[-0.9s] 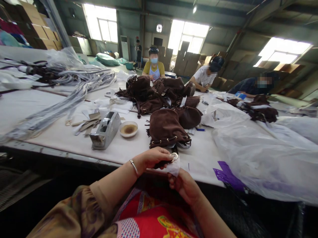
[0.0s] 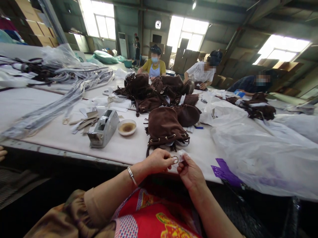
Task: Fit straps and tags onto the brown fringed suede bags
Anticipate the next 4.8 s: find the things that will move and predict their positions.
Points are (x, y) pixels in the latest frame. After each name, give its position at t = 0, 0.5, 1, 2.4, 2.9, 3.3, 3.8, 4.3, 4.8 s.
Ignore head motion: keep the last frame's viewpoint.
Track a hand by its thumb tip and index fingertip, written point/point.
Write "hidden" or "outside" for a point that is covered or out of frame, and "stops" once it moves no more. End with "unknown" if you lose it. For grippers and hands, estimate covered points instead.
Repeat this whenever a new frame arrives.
thin white wrapping sheet: (180, 158) (180, 154) (188, 149) (180, 146) (181, 149) (182, 158) (183, 154) (179, 153) (187, 155)
left hand: (177, 160)/(172, 168) (176, 156)/(173, 163) (170, 156)/(168, 162) (167, 155)/(169, 157) (169, 158)/(171, 158) (166, 161)/(169, 149) (164, 156)/(161, 159) (153, 149)/(155, 144) (163, 150)/(166, 148)
right hand: (183, 153)/(184, 156) (177, 155)/(175, 159) (184, 151)/(180, 155) (174, 156)/(176, 162) (176, 157)/(173, 160) (170, 163)/(167, 166) (170, 158)/(167, 161) (163, 157)/(162, 159) (166, 150)/(164, 153)

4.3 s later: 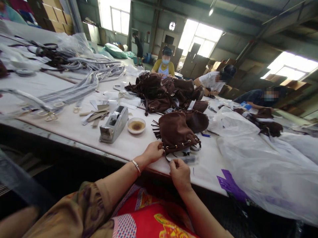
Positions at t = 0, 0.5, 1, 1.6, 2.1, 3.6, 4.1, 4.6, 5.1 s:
thin white wrapping sheet: (189, 159) (198, 162) (184, 161) (185, 171) (183, 167) (175, 166) stops
left hand: (162, 151)/(164, 147) (172, 154)/(175, 152) (174, 158)/(173, 158) (181, 172)/(179, 172) (172, 174)/(172, 175) (167, 168)/(170, 168) (168, 171)/(170, 171) (169, 169)/(171, 168) (168, 168)/(168, 169)
right hand: (172, 161)/(171, 163) (175, 155)/(173, 157) (192, 166)/(190, 159) (191, 174)/(187, 171) (190, 166)/(191, 174) (182, 165)/(175, 159) (175, 170)/(171, 168) (175, 164)/(171, 166) (177, 162)/(175, 163)

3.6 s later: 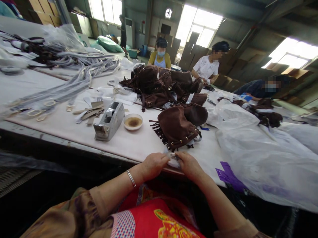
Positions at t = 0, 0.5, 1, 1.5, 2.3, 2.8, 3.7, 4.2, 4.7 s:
left hand: (165, 164)/(168, 164) (166, 166)/(168, 166) (167, 164)/(169, 163) (166, 164)/(166, 165) (168, 165)/(169, 162) (168, 165)/(171, 165) (163, 158)/(170, 157) (165, 156)/(170, 156) (166, 156)/(168, 156)
right hand: (180, 159)/(174, 154) (173, 164)/(169, 163) (173, 159)/(169, 161) (175, 157)/(173, 158) (180, 158)/(173, 153) (176, 162)/(172, 165) (174, 161)/(173, 153) (173, 160)/(168, 147) (174, 159)/(169, 147)

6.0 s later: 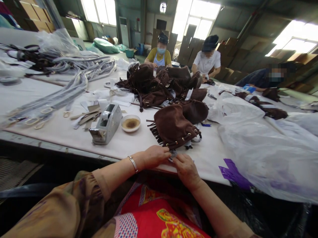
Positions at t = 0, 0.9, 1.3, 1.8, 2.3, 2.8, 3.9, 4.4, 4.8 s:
brown fringed suede bag with buckle strap: (173, 128) (174, 127) (174, 127) (173, 128) (172, 128) (175, 126) (185, 128) stops
thin white wrapping sheet: (172, 157) (172, 156) (171, 154) (172, 154) (171, 154) (174, 154) (187, 128) (189, 130) (191, 133)
tan paper strip: hidden hidden hidden (209, 128) (207, 126) (204, 151) (201, 153) (198, 145) (195, 144)
left hand: (166, 159)/(168, 159) (164, 157)/(165, 158) (165, 156)/(167, 155) (166, 153)/(166, 155) (166, 156)/(165, 156) (167, 156)/(167, 158) (186, 133)/(179, 134) (188, 133)/(182, 136) (190, 136)/(182, 140)
right hand: (174, 162)/(171, 162) (176, 161)/(172, 162) (175, 158)/(173, 162) (209, 122)/(206, 125) (215, 131)/(213, 134) (208, 154)/(211, 155) (207, 159)/(206, 160) (204, 149)/(206, 155) (200, 145)/(200, 150)

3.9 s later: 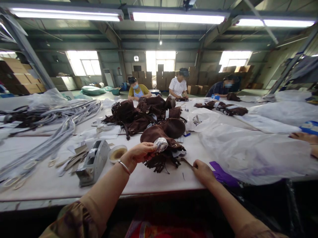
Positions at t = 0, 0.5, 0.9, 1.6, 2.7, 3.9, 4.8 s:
brown fringed suede bag with buckle strap: (159, 144) (160, 145) (160, 145) (157, 147) (158, 151) stops
thin white wrapping sheet: (160, 144) (163, 145) (164, 147) (166, 152) hidden hidden (171, 180)
tan paper strip: (188, 163) (173, 156) (170, 156) (161, 148) hidden hidden hidden
left hand: (159, 148)/(157, 151) (161, 148)/(160, 152) (163, 150)/(161, 155) (165, 157)/(162, 161) (172, 183)/(168, 183) (170, 184)/(167, 185) (168, 183)/(167, 183)
right hand: (194, 167)/(194, 168) (177, 157)/(182, 162) (172, 155)/(176, 160) (168, 162)/(170, 158) (171, 179)/(169, 180) (170, 178)/(171, 182) (176, 192)/(170, 182)

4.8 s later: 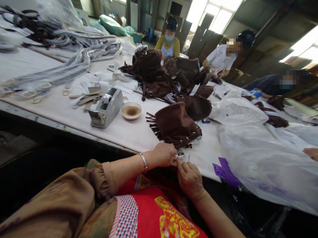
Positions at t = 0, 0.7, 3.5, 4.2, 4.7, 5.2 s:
brown fringed suede bag with buckle strap: (175, 126) (178, 125) (170, 120) (174, 119) stops
thin white wrapping sheet: (178, 157) (180, 157) (172, 144) (175, 146) (175, 145) (179, 143)
left hand: (175, 158)/(173, 157) (177, 159)/(173, 159) (153, 147)/(155, 143) (171, 149)/(169, 148) stops
right hand: (179, 168)/(176, 158) (180, 173)/(177, 159) (140, 146)/(139, 152) (172, 146)/(174, 153) (174, 146)/(173, 152) unknown

